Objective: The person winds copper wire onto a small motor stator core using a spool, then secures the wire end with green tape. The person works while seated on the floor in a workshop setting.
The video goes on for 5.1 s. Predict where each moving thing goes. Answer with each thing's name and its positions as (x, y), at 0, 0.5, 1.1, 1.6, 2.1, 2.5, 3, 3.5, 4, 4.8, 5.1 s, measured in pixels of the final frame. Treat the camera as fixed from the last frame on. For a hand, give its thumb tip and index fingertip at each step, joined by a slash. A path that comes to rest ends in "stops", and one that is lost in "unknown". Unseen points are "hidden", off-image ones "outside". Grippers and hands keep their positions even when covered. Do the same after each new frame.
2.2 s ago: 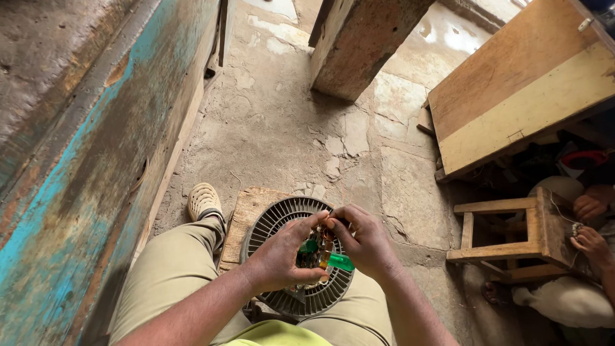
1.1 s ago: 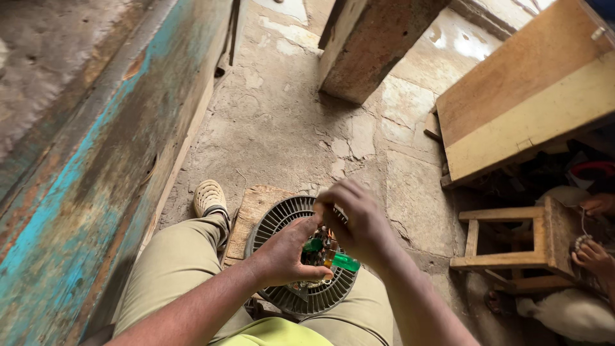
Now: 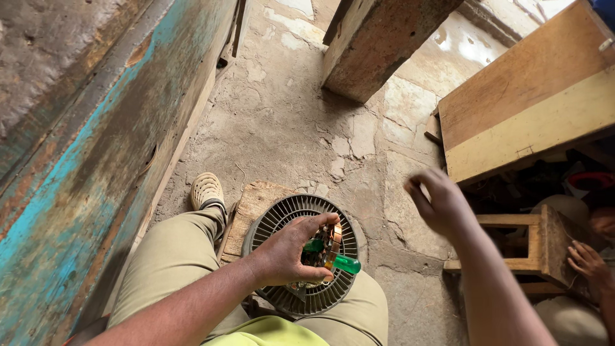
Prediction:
copper-wound motor stator with green axle: (329, 249) (328, 249) (324, 248) (322, 264) (323, 265) (318, 256) (320, 256) (313, 267) (317, 264) (320, 258) (322, 255)
thin copper wire: hidden hidden hidden hidden hidden (330, 214) (332, 212) (337, 217) (349, 213) (362, 189) (350, 184)
left hand: (331, 281)/(335, 214) (330, 284)/(337, 212) (326, 279)/(331, 213) (342, 292)/(347, 222) (340, 298)/(348, 224) (336, 249)/(336, 199) (333, 243)/(332, 194) (331, 229)/(339, 191) (342, 231)/(352, 187) (355, 193)/(363, 149) (346, 177)/(353, 135)
right hand: (406, 186)/(409, 185) (328, 137)/(328, 121) (329, 248)/(338, 219) (329, 255)/(337, 232) (342, 247)/(340, 238) (335, 228)/(335, 221) (332, 223)/(332, 222) (318, 252)/(323, 237) (339, 238)/(335, 232) (331, 252)/(331, 244) (342, 232)/(342, 230)

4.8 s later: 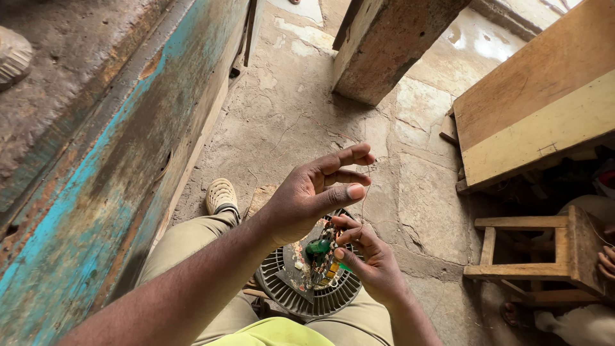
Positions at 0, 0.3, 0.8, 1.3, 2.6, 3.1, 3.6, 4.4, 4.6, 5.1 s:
thin copper wire: (366, 187) (354, 182) (336, 151) (336, 139) hidden hidden hidden (349, 228) (348, 220) (330, 204)
left hand: (358, 192)/(367, 148) (349, 176)/(356, 135) (321, 124)/(328, 93) (322, 116)/(327, 79) (354, 46)/(335, 22) (309, 176)/(288, 133) (328, 230)/(329, 217) (350, 233)/(346, 227) (349, 226)/(344, 219) (327, 197)/(322, 196)
right hand: (339, 251)/(339, 244) (350, 232)/(350, 230) (337, 233)/(332, 227) (346, 230)/(349, 227) (348, 226)/(345, 226) (330, 228)/(329, 230) (330, 232)/(329, 224) (340, 239)/(335, 240) (342, 228)/(338, 230) (332, 227)/(336, 223)

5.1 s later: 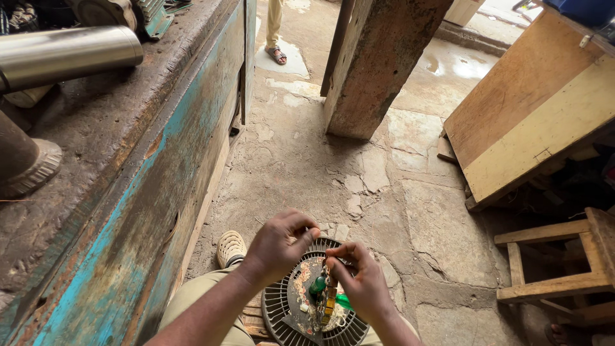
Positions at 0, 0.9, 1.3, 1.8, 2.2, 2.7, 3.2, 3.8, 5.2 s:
thin copper wire: (322, 240) (323, 231) (321, 230) (312, 222) (307, 215) (297, 213) (266, 216) hidden (329, 261)
left hand: (317, 234)/(314, 234) (318, 215)/(316, 217) (312, 212)/(309, 211) (298, 199)/(295, 195) (292, 191)/(289, 187) (271, 176)/(268, 176) (235, 181)/(231, 183) (284, 249)/(286, 230) (332, 264)/(316, 264)
right hand: (330, 262)/(334, 258) (336, 258)/(340, 255) (333, 256)/(336, 257) (327, 274)/(330, 262) (324, 283)/(326, 280) (336, 260)/(339, 262) (321, 276)/(319, 264) (323, 277)/(325, 255) (322, 290)/(337, 242)

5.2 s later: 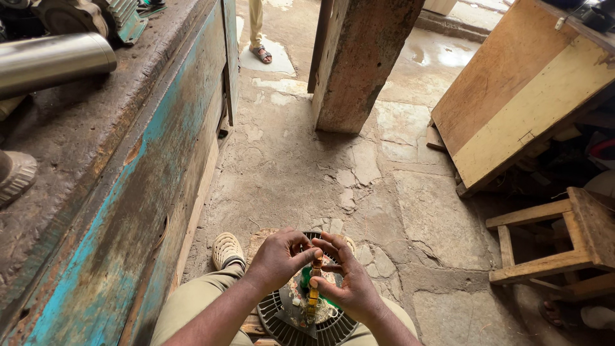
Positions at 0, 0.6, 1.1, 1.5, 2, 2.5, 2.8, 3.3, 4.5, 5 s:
thin copper wire: (318, 250) (320, 244) (321, 242) (320, 242) (308, 249) (310, 255) (309, 248) (321, 247) (307, 231) (288, 233)
left hand: (321, 253)/(306, 254) (320, 246)/(310, 249) (322, 248)/(319, 247) (318, 245)/(313, 245) (300, 249)/(295, 250) (310, 262)/(303, 258) (306, 248)/(300, 244) (317, 248)/(313, 243) (297, 222)/(294, 224) (269, 220)/(265, 223)
right hand: (312, 279)/(324, 232) (316, 280)/(326, 236) (316, 279)/(326, 235) (316, 279)/(325, 236) (316, 278)/(318, 248) (314, 279)/(309, 263) (315, 279)/(308, 264) (317, 280)/(324, 270) (317, 280)/(321, 251) (320, 279)/(321, 249)

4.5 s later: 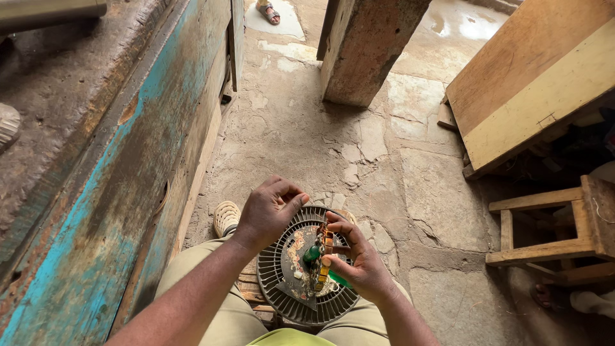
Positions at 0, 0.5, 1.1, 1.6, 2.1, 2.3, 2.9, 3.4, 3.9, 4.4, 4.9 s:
thin copper wire: (315, 208) (295, 209) (312, 211) (315, 200) (303, 192) (298, 193) (290, 187) (296, 187) (292, 196) (258, 197) (325, 231)
left hand: (305, 198)/(301, 199) (276, 194)/(271, 197) (306, 204)/(301, 200) (309, 186)/(302, 184) (288, 171)/(283, 174) (279, 169)/(274, 172) (269, 158)/(264, 159) (278, 159)/(274, 161) (264, 169)/(259, 173) (249, 207)/(251, 195) (326, 239)/(324, 231)
right hand: (323, 257)/(328, 228) (326, 256)/(328, 226) (325, 257)/(318, 239) (328, 254)/(332, 229) (325, 255)/(329, 226) (325, 255)/(326, 225) (327, 256)/(318, 236) (328, 256)/(331, 246) (329, 254)/(336, 243) (329, 256)/(335, 244) (322, 255)/(327, 230)

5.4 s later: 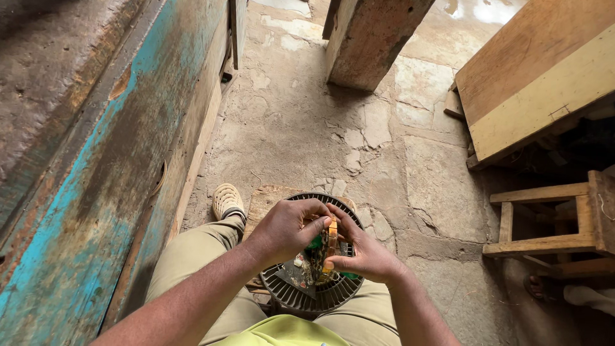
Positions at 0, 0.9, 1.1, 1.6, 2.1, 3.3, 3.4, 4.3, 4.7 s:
thin copper wire: (329, 219) (326, 227) (325, 235) (314, 270) (319, 309) (327, 302) (328, 303) (325, 300) (321, 300)
left hand: (328, 221)/(327, 218) (323, 232)/(325, 230) (321, 238)/(326, 236) (303, 274)/(303, 271) (309, 318)/(307, 309) (316, 311)/(317, 300) (316, 312)/(316, 304) (311, 323)/(309, 316) outside/(312, 324)
right hand: (325, 264)/(328, 205) (319, 282)/(333, 209) (318, 287)/(335, 212) (318, 287)/(335, 233) (327, 291)/(326, 279) (335, 289)/(336, 283) (337, 289)/(338, 285) (335, 263)/(340, 259) (322, 281)/(322, 276)

